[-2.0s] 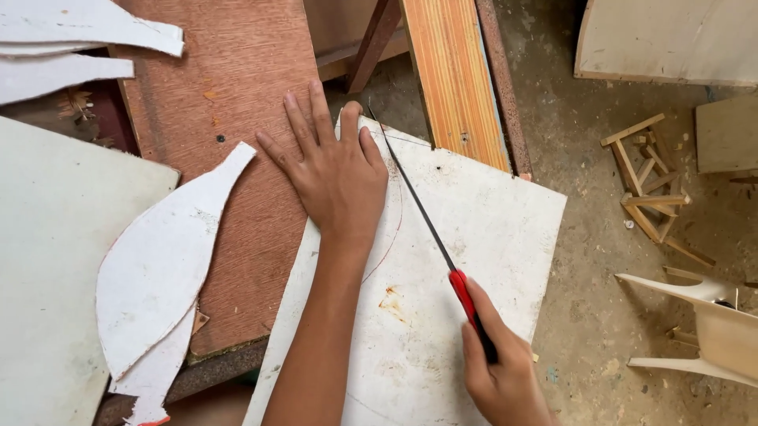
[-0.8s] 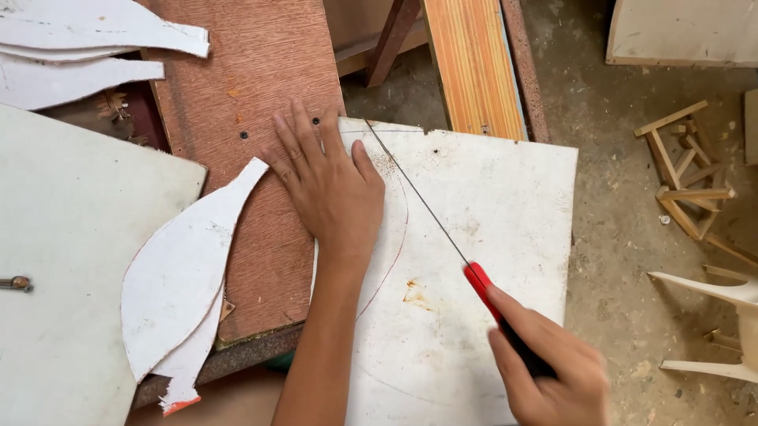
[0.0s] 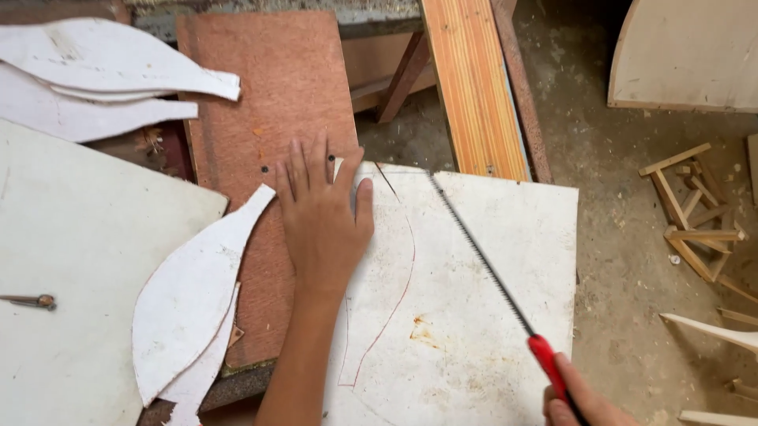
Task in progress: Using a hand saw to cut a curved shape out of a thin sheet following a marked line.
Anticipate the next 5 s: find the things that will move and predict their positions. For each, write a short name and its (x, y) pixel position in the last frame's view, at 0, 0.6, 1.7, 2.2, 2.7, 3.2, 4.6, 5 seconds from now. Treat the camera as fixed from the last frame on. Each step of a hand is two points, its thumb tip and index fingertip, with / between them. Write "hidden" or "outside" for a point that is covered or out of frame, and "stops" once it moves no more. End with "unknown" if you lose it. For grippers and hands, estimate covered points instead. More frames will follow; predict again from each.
hand saw with red and black handle: (554, 319) (518, 352) (485, 296) (498, 315) (503, 317) (522, 341) (528, 351) (508, 331)
left hand: (363, 182)/(358, 154) (367, 182)/(360, 163) (377, 182)/(373, 168) (378, 180)/(374, 169) (377, 180)/(374, 174) (376, 181)/(376, 171) (379, 180)/(376, 170) (385, 183)/(376, 177)

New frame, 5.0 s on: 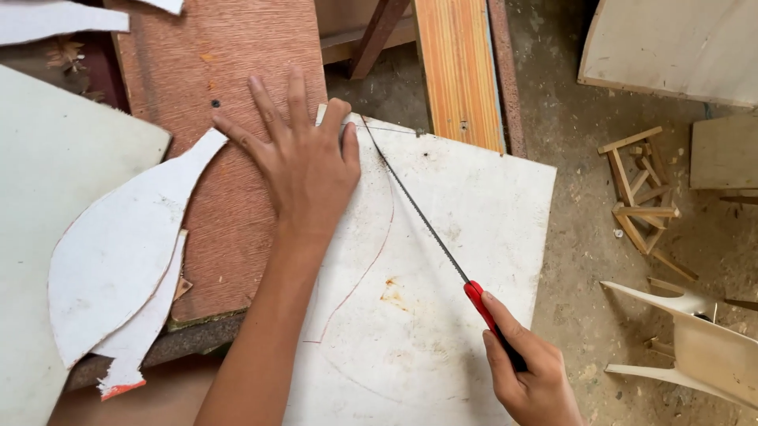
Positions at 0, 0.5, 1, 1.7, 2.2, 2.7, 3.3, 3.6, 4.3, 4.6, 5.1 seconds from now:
hand saw with red and black handle: (470, 285) (475, 284) (469, 277) (503, 310) (497, 315) (497, 303) (511, 315) (486, 301) (513, 334) (487, 294) (499, 315)
white sheet with red curved outline: (415, 278) (422, 267) (424, 265) (422, 265) (423, 265) (424, 267) (420, 269) (427, 263) stops
left hand: (353, 127)/(345, 120) (346, 119)/(335, 111) (354, 123)/(337, 108) (354, 120)/(339, 112) (354, 121)/(338, 108) (351, 121)/(336, 103) (358, 120)/(340, 111) (352, 118)/(337, 101) (357, 120)/(343, 107) stops
right hand: (489, 338)/(489, 298) (496, 340)/(494, 299) (491, 334)/(485, 292) (521, 360)/(520, 319) (519, 367)/(512, 323) (517, 359)/(516, 320) (531, 363)/(525, 324) (506, 360)/(503, 314) (534, 385)/(524, 340) (507, 353)/(503, 308) (520, 366)/(511, 320)

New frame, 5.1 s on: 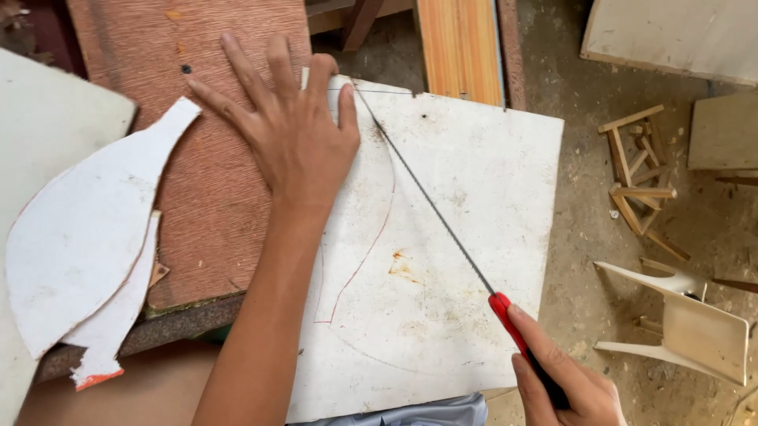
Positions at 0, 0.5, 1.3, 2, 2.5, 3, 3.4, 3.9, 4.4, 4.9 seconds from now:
hand saw with red and black handle: (496, 297) (484, 258) (501, 282) (499, 287) (498, 278) (501, 283) (465, 244) (460, 228) (481, 256) (527, 328)
right hand: (517, 350)/(509, 302) (506, 325)/(504, 275) (523, 344)/(517, 286) (526, 347)/(516, 287) (518, 339)/(509, 280) (530, 350)/(524, 292) (491, 307)/(485, 248) (481, 294)/(472, 239) (498, 319)/(491, 262) (553, 387)/(542, 331)

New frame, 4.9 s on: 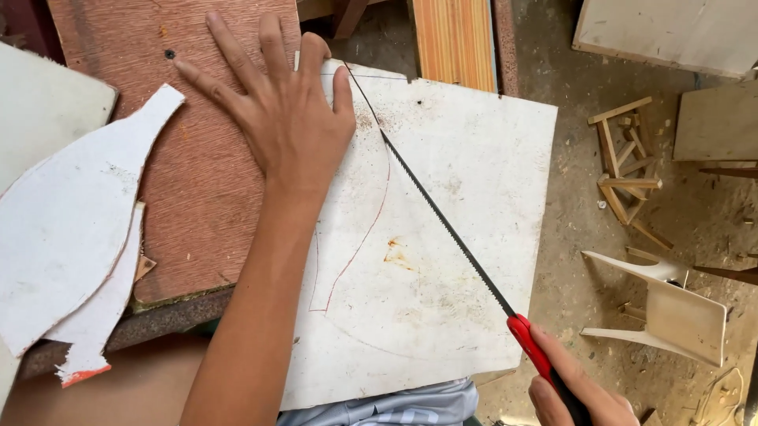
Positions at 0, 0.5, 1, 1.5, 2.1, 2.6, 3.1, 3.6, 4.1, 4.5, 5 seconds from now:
hand saw with red and black handle: (515, 318) (497, 289) (488, 271) (447, 215) (415, 182) (449, 228) (471, 274) (476, 295) (447, 246) (439, 230) (459, 264)
right hand: (540, 376)/(530, 321) (519, 348)/(515, 300) (518, 343)/(507, 279) (474, 285)/(468, 226) (437, 240)/(427, 186) (463, 287)/(465, 232) (489, 341)/(490, 284) (501, 359)/(484, 298) (468, 319)/(456, 256) (456, 294)/(445, 235) (479, 336)/(470, 274)

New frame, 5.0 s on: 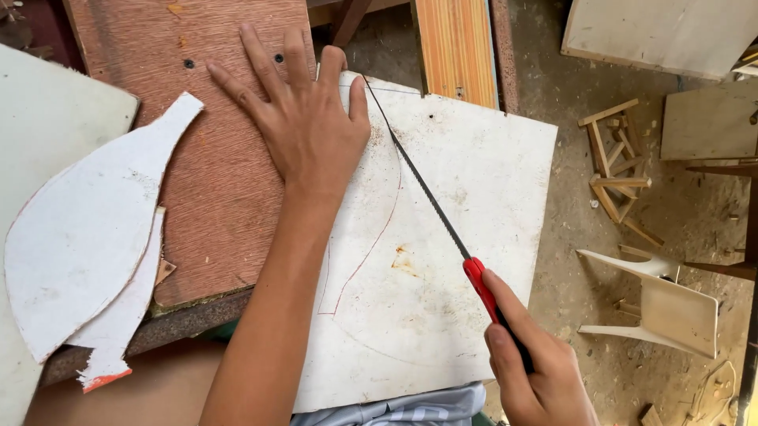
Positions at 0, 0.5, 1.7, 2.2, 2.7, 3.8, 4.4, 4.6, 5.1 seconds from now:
hand saw with red and black handle: (471, 262) (451, 225) (444, 276) (425, 281) (410, 272) (345, 237) (305, 247) (298, 253) (149, 220)
white sheet with red curved outline: (423, 244) (424, 242) (425, 247) (422, 246) (423, 234) (441, 197) (437, 205) (435, 199) (437, 216)
left hand: (354, 78)/(336, 67) (354, 78)/(336, 69) (356, 81)/(339, 73) (314, 93)/(325, 42) (296, 107)/(306, 38) (350, 243)/(320, 253) (272, 298)/(291, 303) (262, 307)/(280, 314) (12, 257)/(10, 293)
right hand: (493, 329)/(482, 270) (468, 293)/(459, 234) (448, 345)/(464, 302) (421, 342)/(433, 302) (409, 314)/(406, 292) (325, 349)/(328, 284) (444, 194)/(472, 142) (445, 195)/(473, 145) (442, 217)/(465, 163)

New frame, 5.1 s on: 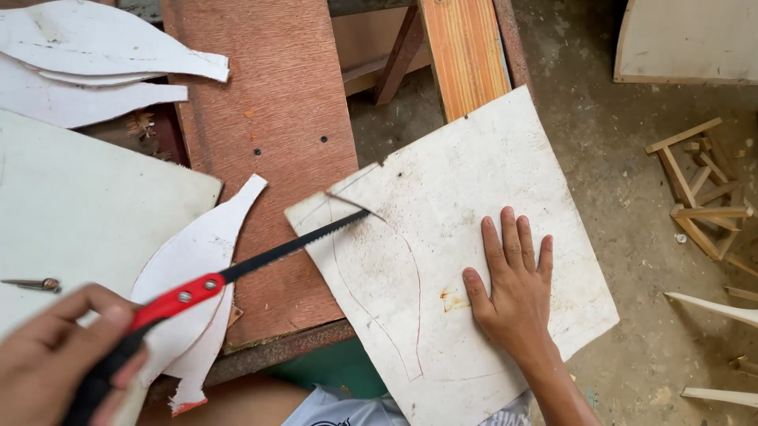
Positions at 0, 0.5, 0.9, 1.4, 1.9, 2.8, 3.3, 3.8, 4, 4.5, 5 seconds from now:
hand saw with red and black handle: (220, 279) (207, 271) (261, 296) (323, 311) (108, 321) (210, 126) (222, 137) (237, 149) (244, 154) (275, 183) (283, 170)
white sheet with red curved outline: (459, 272) (460, 279) (470, 284) (473, 293) (468, 288) (476, 306) (475, 260) (466, 248) (454, 259) (447, 260) (432, 262)
left hand: (130, 311)/(126, 338) (102, 279)/(160, 290) (160, 338)/(212, 313) (262, 377)/(261, 334) (87, 329)/(122, 288) (165, 123)/(137, 139) unknown
right hand: (467, 271)/(486, 220) (553, 231)/(579, 215) (589, 244)/(607, 286) (580, 265)/(598, 308) (587, 241)/(602, 277) (593, 248)/(607, 280) (599, 226)/(598, 259) (592, 212)/(589, 233) (578, 218)/(582, 225) (346, 202)/(358, 178) (575, 213)/(599, 188)

